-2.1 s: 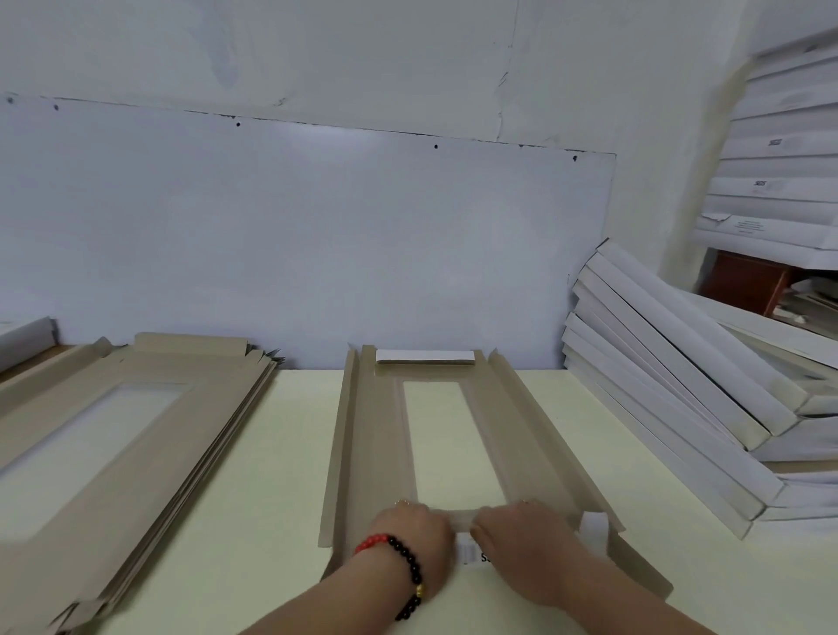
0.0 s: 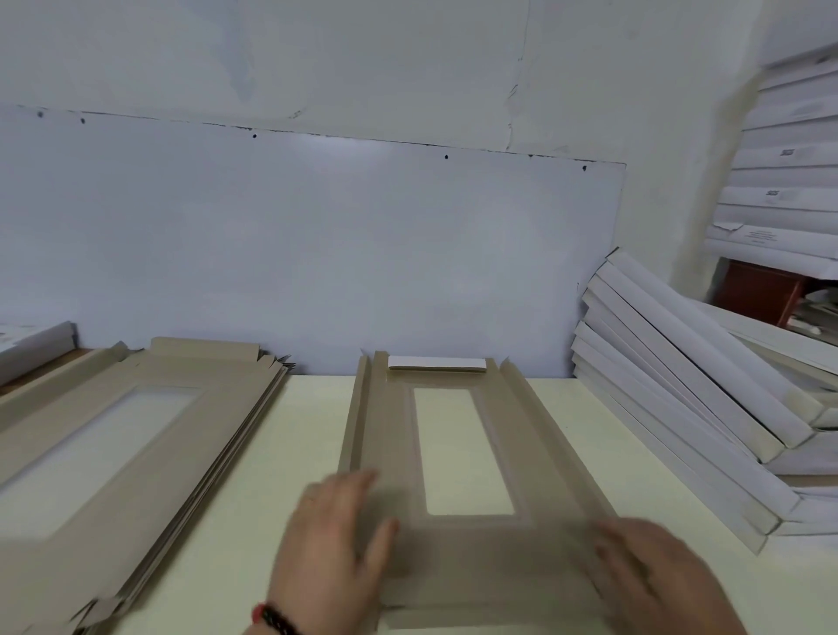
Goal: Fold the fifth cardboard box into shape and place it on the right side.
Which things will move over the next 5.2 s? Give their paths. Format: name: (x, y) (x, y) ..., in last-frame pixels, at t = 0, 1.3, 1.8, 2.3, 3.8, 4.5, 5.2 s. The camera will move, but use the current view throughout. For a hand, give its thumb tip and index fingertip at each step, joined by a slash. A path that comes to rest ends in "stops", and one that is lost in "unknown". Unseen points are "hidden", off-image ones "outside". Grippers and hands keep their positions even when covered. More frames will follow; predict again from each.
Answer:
windowed cardboard box: (469, 478) (461, 485) (463, 492) (461, 494) (464, 491) (458, 486) (458, 481)
left hand: (395, 525)/(384, 482) (388, 493)/(402, 495) (354, 574)/(399, 584) (370, 608)/(389, 599) (436, 614)/(391, 540) (435, 609)/(390, 543) (394, 551)/(372, 568)
right hand: (592, 566)/(575, 532) (539, 506)/(527, 501) (580, 564)/(542, 569) (584, 591)/(535, 588) (593, 602)/(585, 619) (559, 572)/(561, 567) (557, 554)/(540, 559)

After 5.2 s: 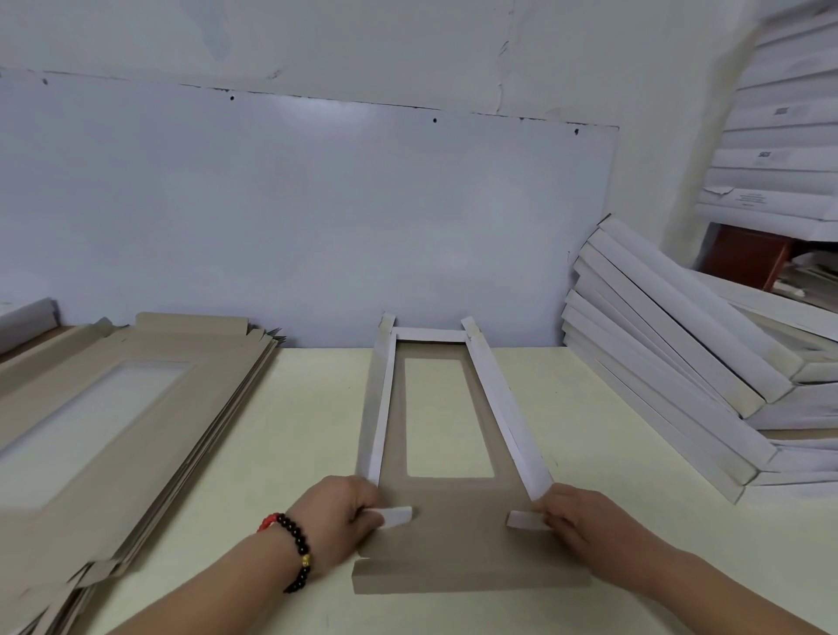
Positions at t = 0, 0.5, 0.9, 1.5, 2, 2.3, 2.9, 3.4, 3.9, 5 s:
windowed cardboard box: (449, 443) (449, 441) (448, 438) (442, 419) stops
left hand: (387, 510)/(366, 526) (366, 530)/(397, 470) (386, 560)/(401, 470) (373, 481)/(377, 449) (392, 498)/(383, 504) (388, 507)/(378, 512) (410, 501)/(419, 501) (391, 554)/(397, 546) (358, 497)/(392, 477) (375, 494)/(393, 491)
right hand: (545, 508)/(529, 514) (582, 553)/(523, 484) (573, 552)/(516, 486) (539, 481)/(524, 473) (531, 478)/(544, 504) (517, 506)/(533, 508) (459, 561)/(473, 542) (476, 526)/(496, 517) (435, 512)/(438, 510) (380, 519)/(364, 504)

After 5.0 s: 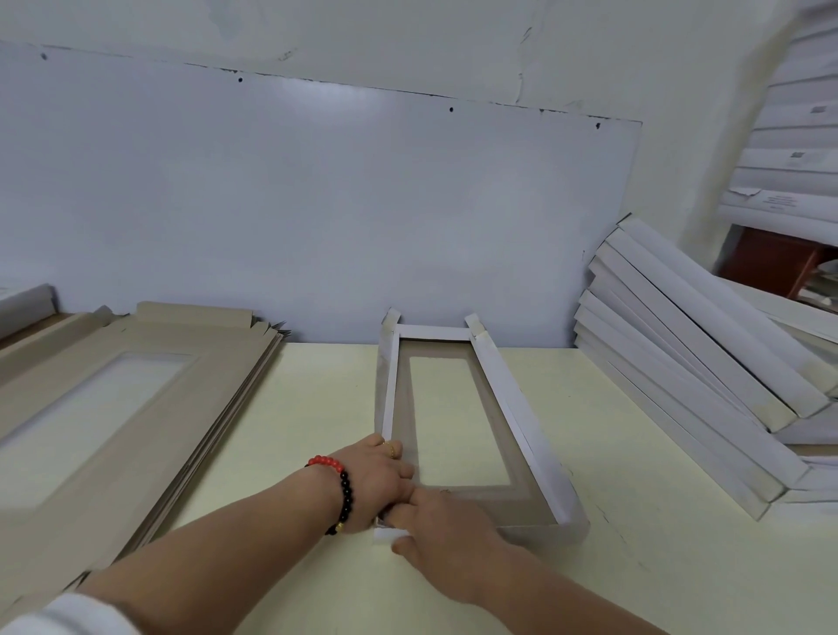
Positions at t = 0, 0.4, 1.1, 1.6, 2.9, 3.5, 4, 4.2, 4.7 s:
windowed cardboard box: (457, 427) (456, 427) (453, 429) (451, 428) (427, 426) (414, 421) stops
left hand: (384, 500)/(403, 498) (377, 500)/(391, 502) (370, 514)/(380, 517) (371, 518)/(387, 518) (393, 515)/(416, 507) (488, 559)/(441, 527) (472, 541)/(443, 521) (477, 545)/(440, 518) (478, 550)/(441, 517)
right hand: (391, 530)/(373, 512) (397, 526)/(375, 508) (394, 534)/(374, 508) (392, 530)/(382, 507) (496, 570)/(485, 546) (454, 529)/(451, 497) (454, 525)/(456, 517) (460, 528)/(462, 524) (462, 529)/(460, 524)

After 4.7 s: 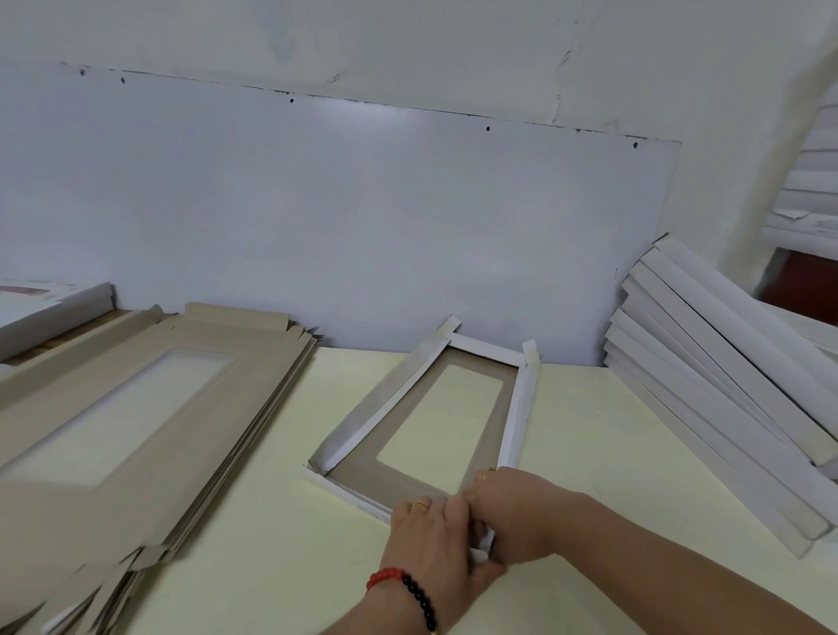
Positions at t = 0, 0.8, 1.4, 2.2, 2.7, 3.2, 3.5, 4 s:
windowed cardboard box: (443, 428) (443, 428) (443, 427) (505, 450) (502, 453) (465, 431) (478, 439) (465, 434)
left hand: (503, 561)/(467, 526) (463, 550)/(482, 531) (494, 591)/(472, 585) (326, 455)/(343, 443) (438, 472)/(443, 475) (481, 498)/(485, 491) (465, 512)/(481, 508) (405, 507)/(432, 509)
right hand: (487, 540)/(484, 534) (504, 525)/(486, 525) (499, 523)/(485, 523) (486, 495)/(478, 482) (497, 503)/(491, 486) (518, 522)/(523, 526) (515, 522)/(506, 506) (567, 539)/(547, 528)

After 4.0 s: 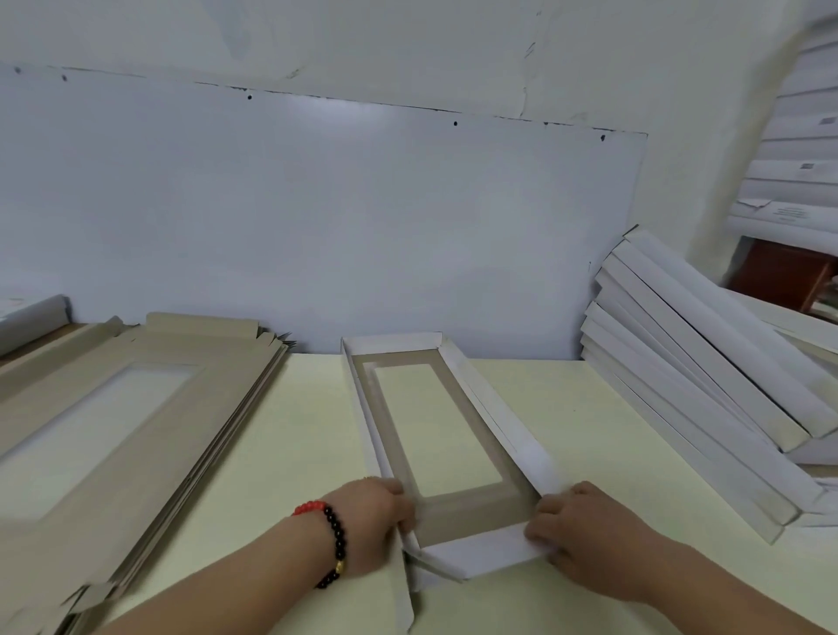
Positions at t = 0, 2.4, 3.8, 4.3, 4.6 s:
windowed cardboard box: (439, 439) (464, 456) stops
left hand: (379, 519)/(407, 518) (374, 571)/(392, 563) (432, 600)/(404, 563) (428, 591)/(408, 525) (403, 566)/(388, 564)
right hand: (543, 542)/(525, 531) outside/(415, 622) (577, 560)/(541, 544) (562, 545)/(572, 543) (559, 546)/(543, 535)

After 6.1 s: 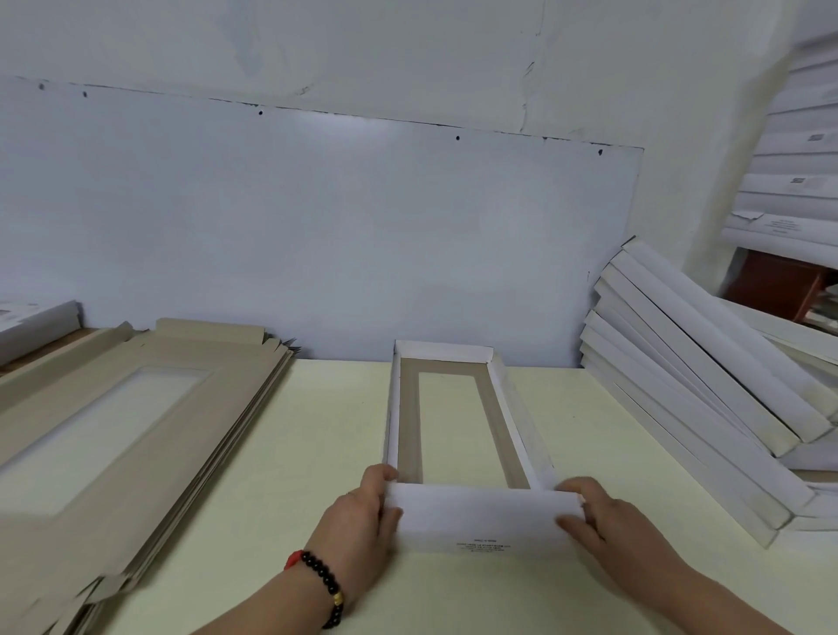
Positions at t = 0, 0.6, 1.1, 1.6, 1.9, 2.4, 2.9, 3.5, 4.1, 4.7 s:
left hand: (392, 495)/(394, 469) (414, 555)/(390, 567) (395, 516)/(396, 520) (386, 586)/(402, 558) (388, 531)/(408, 513) (391, 530)/(416, 512) (385, 534)/(419, 499) (386, 533)/(409, 513) (393, 541)/(381, 537) (393, 543)/(380, 539)
right hand: (557, 510)/(558, 490) (549, 577)/(565, 567) (493, 592)/(501, 569) (420, 508)/(424, 516) (406, 493)/(395, 494) (407, 495)/(398, 489) (406, 486)/(397, 484) (392, 478)/(383, 483) (389, 529)/(381, 534) (384, 527)/(380, 513)

